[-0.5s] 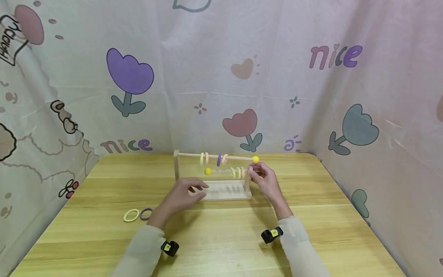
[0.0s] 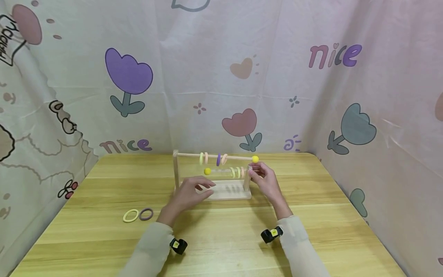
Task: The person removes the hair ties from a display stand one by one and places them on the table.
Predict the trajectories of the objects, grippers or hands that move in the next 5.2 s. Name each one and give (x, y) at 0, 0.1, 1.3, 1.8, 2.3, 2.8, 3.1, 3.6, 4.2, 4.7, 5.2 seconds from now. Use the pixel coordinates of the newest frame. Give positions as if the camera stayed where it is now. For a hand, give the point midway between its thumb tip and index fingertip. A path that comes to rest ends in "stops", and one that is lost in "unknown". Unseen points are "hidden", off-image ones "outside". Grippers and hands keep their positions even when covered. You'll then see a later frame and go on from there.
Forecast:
yellow hair tie: (233, 173) (233, 173) (233, 173) (233, 173) (234, 173) (233, 172) (233, 172) (227, 172) (223, 173) (220, 173) (218, 173)
left hand: (209, 191) (210, 191) (227, 182) (230, 180) (232, 176) (229, 178) (229, 177) (222, 176) (218, 176) (214, 178) (210, 179)

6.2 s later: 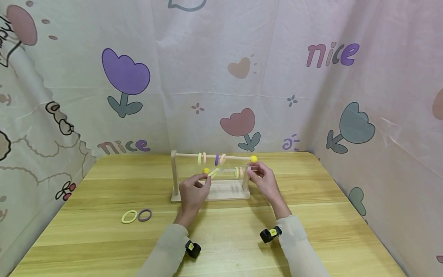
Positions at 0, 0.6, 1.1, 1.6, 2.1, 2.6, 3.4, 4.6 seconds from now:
yellow hair tie: (214, 173) (210, 171) (204, 170) (200, 171) (199, 171) (197, 172) (195, 175) (189, 186)
left hand: (204, 178) (200, 176) (196, 175) (194, 174) (192, 176) (188, 177) (187, 180) (180, 190)

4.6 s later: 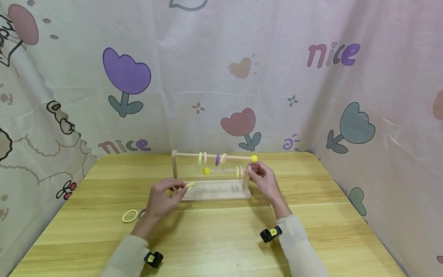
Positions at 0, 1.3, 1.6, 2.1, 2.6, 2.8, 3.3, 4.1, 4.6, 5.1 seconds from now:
yellow hair tie: (190, 185) (175, 199) (172, 199) (168, 203) (166, 208) (165, 209) (163, 210) (160, 212) stops
left hand: (180, 190) (167, 204) (163, 205) (160, 208) (158, 212) (158, 215) (156, 217) (153, 220) (153, 222) (154, 218)

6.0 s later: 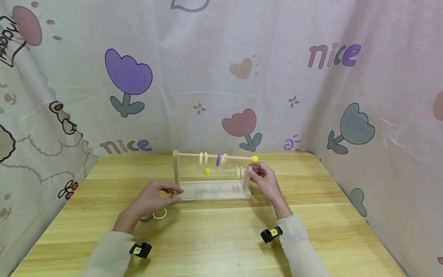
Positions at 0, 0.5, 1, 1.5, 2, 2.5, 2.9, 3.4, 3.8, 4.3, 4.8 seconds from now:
yellow hair tie: (238, 172) (238, 172) (238, 172) (238, 172) (238, 172) (238, 172) (238, 172) (238, 172) (239, 173) (234, 173) (228, 173)
left hand: (177, 199) (196, 197) (207, 197) (216, 194) (224, 188) (230, 183) (233, 181) (237, 179) (237, 178) (232, 178) (225, 178)

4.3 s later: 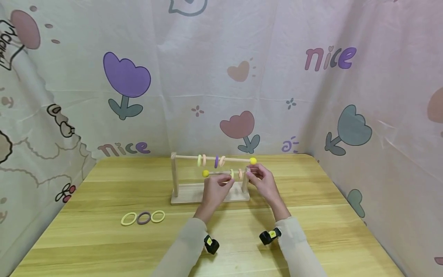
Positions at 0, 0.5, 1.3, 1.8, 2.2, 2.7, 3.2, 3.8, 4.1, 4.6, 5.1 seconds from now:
yellow hair tie: (232, 175) (226, 175) (218, 175) (212, 175) (210, 175) (207, 175) (204, 173) (200, 175) (196, 178) (195, 181) (190, 185)
left hand: (230, 180) (223, 180) (214, 181) (209, 182) (207, 182) (203, 182) (199, 180) (194, 182) (191, 184) (188, 189) (182, 193)

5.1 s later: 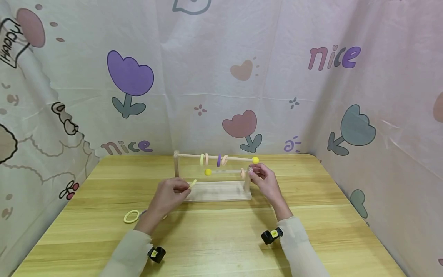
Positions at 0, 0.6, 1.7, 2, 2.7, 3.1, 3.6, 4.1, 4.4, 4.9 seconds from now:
yellow hair tie: (192, 184) (187, 189) (183, 200) (182, 203) (179, 207) (179, 209) (179, 210) (177, 212) stops
left hand: (184, 192) (178, 196) (174, 205) (173, 209) (174, 215) (173, 216) (172, 217) (171, 219) stops

